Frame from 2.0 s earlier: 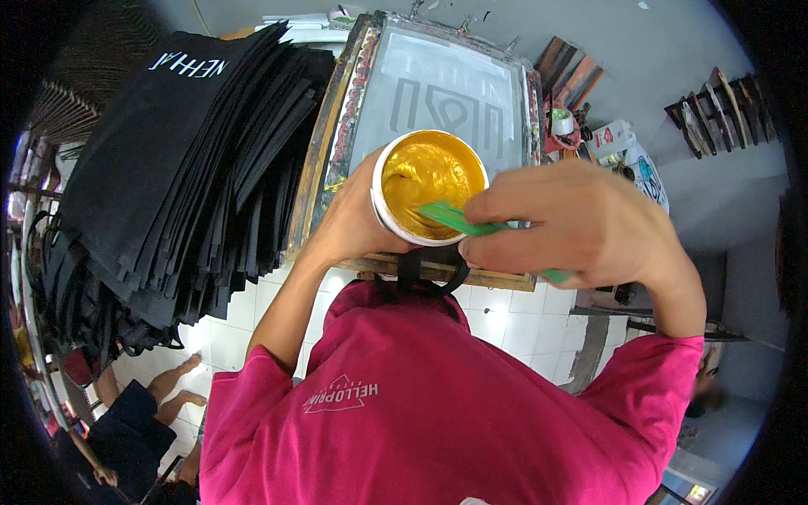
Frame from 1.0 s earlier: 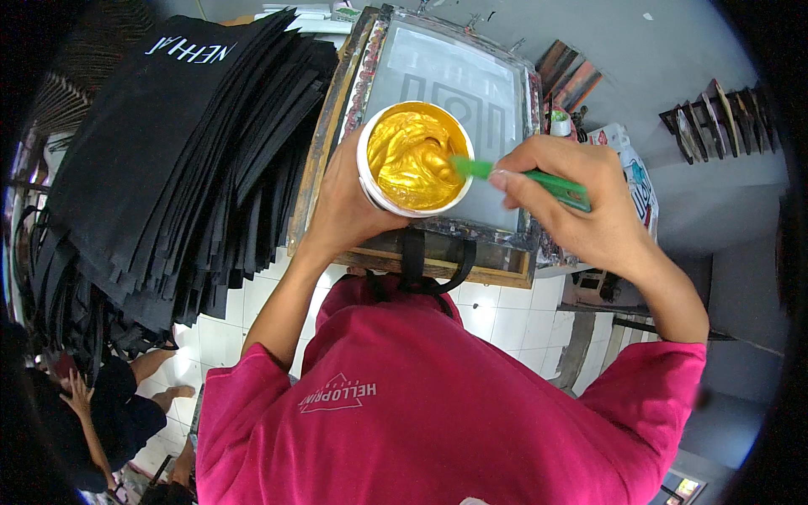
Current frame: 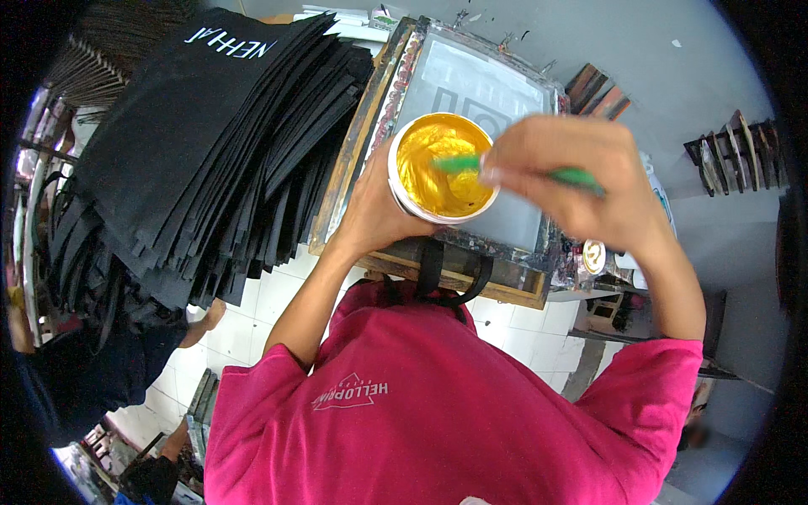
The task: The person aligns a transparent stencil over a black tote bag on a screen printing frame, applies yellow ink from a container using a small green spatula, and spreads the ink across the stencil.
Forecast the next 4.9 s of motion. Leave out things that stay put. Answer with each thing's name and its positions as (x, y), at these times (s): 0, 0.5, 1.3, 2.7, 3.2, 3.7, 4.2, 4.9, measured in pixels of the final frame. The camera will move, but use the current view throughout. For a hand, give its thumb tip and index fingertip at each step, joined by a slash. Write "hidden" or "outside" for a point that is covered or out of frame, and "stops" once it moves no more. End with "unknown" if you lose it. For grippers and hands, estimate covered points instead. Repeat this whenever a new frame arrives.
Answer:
white tub of yellow ink: (443, 169) (482, 167) (491, 151) (494, 84) (389, 77) (334, 95) (378, 87) (507, 131)
small green spatula: (509, 169) (557, 175) (548, 168) (578, 126) (534, 131) (445, 98) (479, 114) (591, 137)
left hand: (442, 220)/(412, 134) (478, 212)/(458, 132) (485, 191)/(471, 116) (485, 117)/(475, 57) (409, 127)/(370, 67) (363, 148)/(313, 91) (402, 135)/(357, 76) (503, 167)/(493, 101)
right hand: (502, 188)/(505, 174) (559, 198)/(556, 185) (578, 164)/(569, 165) (606, 154)/(602, 151) (528, 141)/(533, 133) (432, 130)/(432, 110) (487, 135)/(486, 120) (610, 149)/(606, 136)

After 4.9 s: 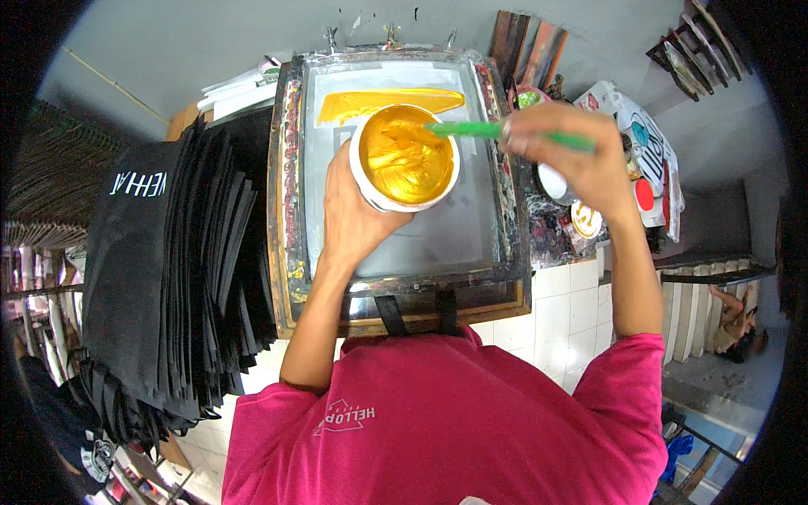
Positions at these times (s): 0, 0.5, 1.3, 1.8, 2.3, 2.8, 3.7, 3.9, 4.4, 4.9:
white tub of yellow ink: (404, 159) (404, 166) (360, 103) (231, 179) (286, 166) (383, 148) (374, 91) (342, 92) (266, 130) (361, 108)
small green spatula: (496, 130) (469, 161) (509, 109) (355, 137) (444, 112) (477, 159) (488, 73) (490, 90) (386, 145) (480, 87)
left hand: (416, 199)/(372, 134) (414, 207)/(372, 141) (380, 143)/(325, 90) (277, 214)/(203, 183) (320, 200)/(255, 163) (401, 185)/(347, 129) (378, 124)/(338, 76) (357, 125)/(313, 80) (303, 162)/(236, 126) (379, 142)/(335, 93)
right hand: (527, 135)/(516, 118) (517, 155)/(504, 148) (527, 122)/(525, 115) (362, 178)/(351, 160) (473, 123)/(468, 111) (505, 166)/(496, 154) (546, 107)/(542, 98) (527, 113)/(527, 104) (403, 182)/(391, 164) (543, 112)/(537, 103)

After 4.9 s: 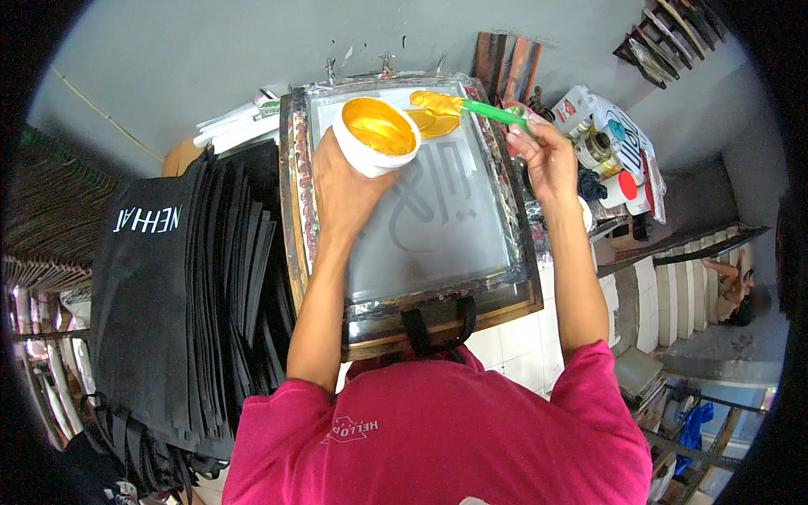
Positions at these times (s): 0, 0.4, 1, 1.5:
white tub of yellow ink: (376, 135) (460, 153) (578, 229) (525, 237)
small green spatula: (477, 109) (507, 134) (601, 213) (537, 207)
left hand: (394, 167)/(351, 122) (471, 194)/(438, 132) (583, 257)/(564, 215) (544, 259)/(515, 239)
right hand: (535, 125)/(528, 118) (529, 128)/(518, 116) (570, 265)/(567, 240) (539, 252)/(533, 224)

